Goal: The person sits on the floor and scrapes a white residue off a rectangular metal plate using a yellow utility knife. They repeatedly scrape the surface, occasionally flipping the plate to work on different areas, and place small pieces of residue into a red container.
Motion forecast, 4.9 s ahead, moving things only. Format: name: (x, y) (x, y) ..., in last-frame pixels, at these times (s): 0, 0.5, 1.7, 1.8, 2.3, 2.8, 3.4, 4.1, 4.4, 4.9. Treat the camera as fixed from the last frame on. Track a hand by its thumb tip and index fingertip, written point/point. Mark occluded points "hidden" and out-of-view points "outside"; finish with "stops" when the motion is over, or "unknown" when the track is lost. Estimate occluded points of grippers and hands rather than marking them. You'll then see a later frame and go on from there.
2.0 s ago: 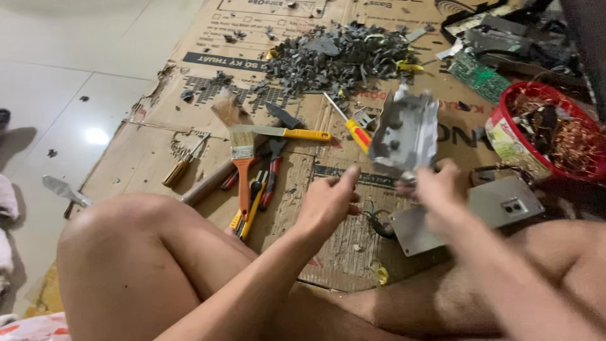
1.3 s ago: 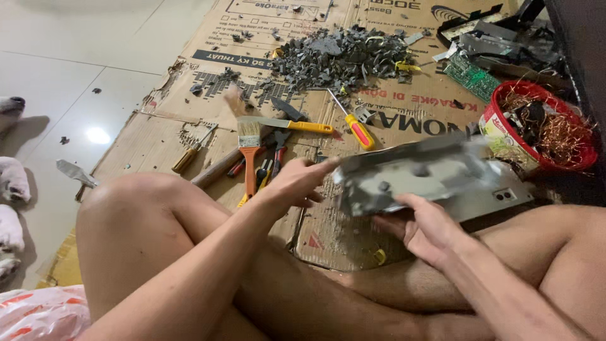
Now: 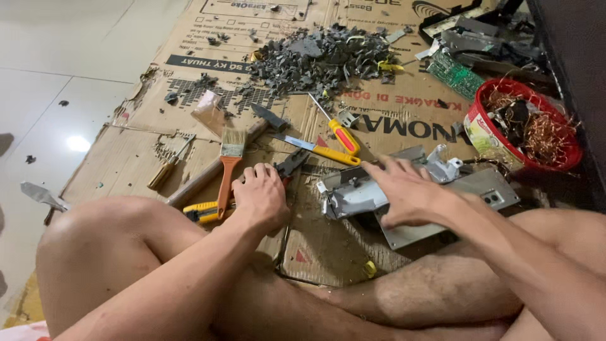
bent gray metal casing: (388, 188) (412, 167) (446, 206) (445, 204) (433, 201) (427, 203) (421, 219) (408, 220) (408, 215) (407, 197)
red and black pliers: (282, 170) (291, 156) (321, 195) (320, 199) (293, 210) (289, 220) (282, 236) stops
left hand: (283, 207)/(262, 170) (276, 175)/(272, 173) (312, 205)/(303, 208) (313, 205)/(301, 206) (279, 215)/(278, 216) (313, 193)/(306, 183) (330, 200)/(329, 199) (331, 162)/(330, 164) (312, 153)/(308, 149) (323, 162)/(318, 169)
right hand: (383, 224)/(362, 165) (376, 206)/(384, 145) (397, 240)/(411, 164) (399, 243)/(410, 163) (397, 239)/(393, 164) (390, 234)/(390, 167) (388, 237)/(380, 177) (356, 253)/(382, 187) (377, 230)/(381, 183) (356, 227)/(393, 158)

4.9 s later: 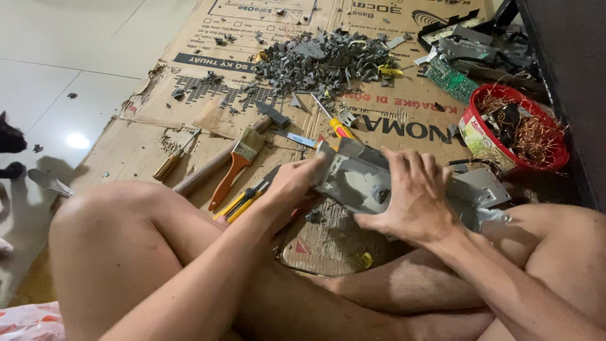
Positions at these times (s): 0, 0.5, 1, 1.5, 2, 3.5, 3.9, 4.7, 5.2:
bent gray metal casing: (402, 189) (416, 193) (423, 195) (427, 198) (440, 188) (393, 177) (378, 191) (423, 136) (426, 135)
red and black pliers: (305, 205) (289, 208) (298, 188) (301, 203) (313, 198) (306, 193) (310, 191) (301, 186) (302, 194)
left hand: (323, 155)/(317, 163) (274, 196)/(262, 183) (274, 195)/(269, 199) (293, 222)/(288, 219) (296, 215)/(291, 214) (304, 212)/(303, 216) (307, 211)/(310, 216) (299, 203)/(299, 205) (292, 215)/(291, 206)
right hand: (353, 218)/(389, 152) (364, 225)/(386, 163) (376, 226)/(392, 163) (390, 232)/(384, 167) (404, 225)/(394, 156) (335, 185)/(380, 125) (360, 146)/(381, 164) (422, 139)/(437, 146) (419, 164)/(436, 169)

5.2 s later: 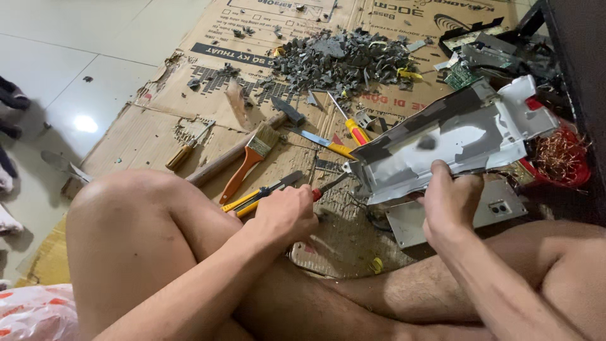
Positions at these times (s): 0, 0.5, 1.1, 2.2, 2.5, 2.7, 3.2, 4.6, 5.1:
bent gray metal casing: (447, 142) (448, 149) (453, 158) (440, 173) (434, 174) (428, 176) (465, 155) (411, 215) (411, 212)
red and black pliers: (316, 194) (325, 194) (337, 193) (334, 189) (332, 184) (321, 177) (317, 184) (287, 206) (287, 206)
left hand: (306, 215)/(303, 205) (316, 214)/(313, 207) (331, 200)/(320, 210) (341, 203)/(334, 203) (338, 203)/(338, 198) (320, 208)/(321, 196) (315, 208)/(316, 199) (355, 246)/(355, 246) (362, 235)/(366, 231)
right hand: (438, 171)/(454, 178) (445, 172)/(450, 189) (474, 161)/(457, 164) (455, 191)/(441, 196) (449, 185)/(435, 188) (428, 198)/(418, 199) (475, 174)/(480, 166) (410, 204)/(430, 205) (407, 211)/(423, 210)

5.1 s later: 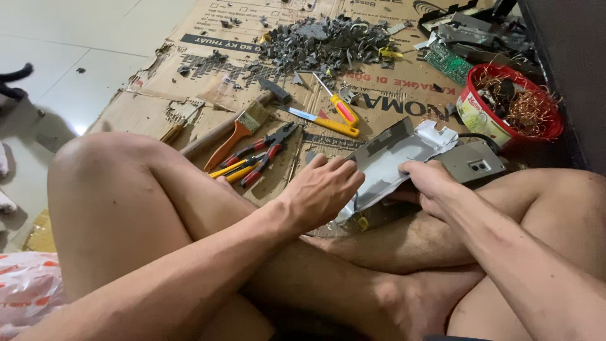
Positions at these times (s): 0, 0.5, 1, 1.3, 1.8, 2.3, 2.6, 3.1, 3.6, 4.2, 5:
bent gray metal casing: (393, 166) (388, 172) (407, 151) (405, 150) (406, 167) (414, 166) (429, 153) (427, 146) (421, 160) (452, 129) (423, 134)
yellow and black utility knife: (239, 168) (239, 168) (239, 168) (239, 168) (239, 168) (233, 158) (229, 152) (297, 145) (314, 172) (366, 188) (309, 174)
flat gray metal box with socket: (464, 164) (464, 164) (464, 164) (464, 164) (464, 164) (464, 164) (464, 164) (464, 164) (464, 164) (423, 183) (366, 184)
left hand: (346, 189)/(350, 185) (335, 190)/(331, 191) (325, 186)/(320, 194) (339, 193)/(334, 196) (291, 181)/(288, 180) (253, 171)/(245, 164) (256, 161)/(243, 149) (309, 153)/(294, 158) (325, 182)/(314, 182) (395, 214)/(377, 182) (321, 201)/(308, 181)
right hand: (389, 166)/(406, 169) (397, 166)/(415, 166) (407, 149)/(419, 154) (407, 147)/(418, 153) (406, 169)/(417, 164) (407, 168)/(419, 168) (418, 157)/(435, 161) (419, 156)/(440, 161) (424, 157)/(435, 163) (479, 137)/(468, 147) (441, 156)/(419, 146)

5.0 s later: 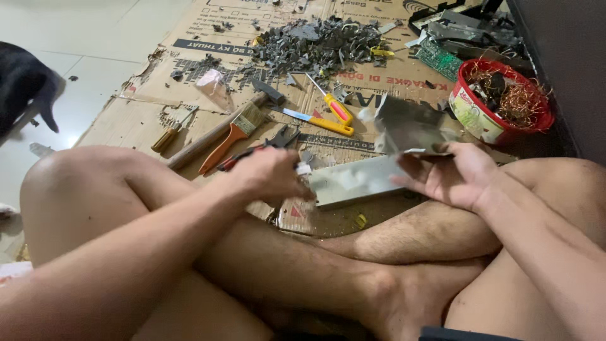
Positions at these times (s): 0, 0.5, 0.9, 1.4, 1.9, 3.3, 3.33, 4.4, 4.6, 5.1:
bent gray metal casing: (412, 128) (427, 121) (415, 136) (423, 136) (421, 134) (419, 137) (418, 136) (422, 134) (420, 136) (422, 142)
orange-handled paintbrush: (234, 134) (234, 134) (234, 134) (240, 130) (329, 210) (282, 162) (284, 161) (331, 119) (314, 108) (338, 92)
yellow and black utility knife: (299, 170) (338, 167) (306, 149) (276, 95) stops
flat gray metal box with socket: (358, 180) (396, 164) (443, 145) stops
left hand: (314, 199)/(300, 180) (367, 201)/(344, 186) (337, 166)/(315, 175) (229, 144)/(221, 149) (318, 216)/(322, 220) (272, 158)/(274, 161) (273, 148)/(276, 152) (326, 127)/(327, 130) (302, 110)/(305, 116) (336, 107)/(336, 108)
right hand: (430, 149)/(409, 140) (443, 130)/(421, 128) (440, 134)/(421, 138) (445, 142)/(426, 143) (441, 143)/(416, 144) (443, 142)/(423, 146) stops

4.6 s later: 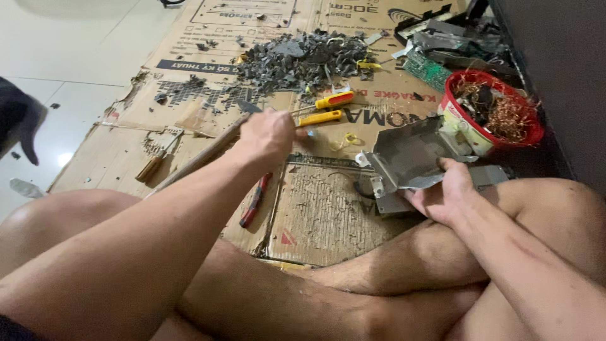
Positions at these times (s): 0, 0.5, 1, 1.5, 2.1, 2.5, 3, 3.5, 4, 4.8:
bent gray metal casing: (412, 154) (414, 161) (415, 156) (410, 156) (404, 172) (374, 176) (386, 168) (399, 180) (401, 179) (400, 184)
red and black pliers: (258, 194) (258, 194) (258, 194) (258, 194) (258, 172) (260, 173) (262, 178) (260, 192) (260, 192) (265, 186)
orange-handled paintbrush: (301, 135) (325, 117) (288, 169) (262, 143) (223, 176) (223, 176) (223, 176) (241, 179) (256, 170) hidden
left hand: (289, 137)/(293, 143) (324, 131)/(325, 131) (283, 177)/(274, 172) (262, 159)/(267, 155) (268, 213)/(261, 193) (246, 223)/(253, 188) (262, 202)/(255, 198) (233, 181)/(225, 173) (257, 184)/(244, 171) (263, 194)/(241, 160)
right hand: (436, 164)/(418, 168) (438, 165)/(417, 167) (437, 166)/(418, 172) (433, 161)/(413, 163) (393, 174)/(402, 183) (374, 171)/(404, 188) (388, 189)/(365, 174) (367, 223)/(377, 192) (361, 220)/(365, 153) (375, 227)/(360, 158)

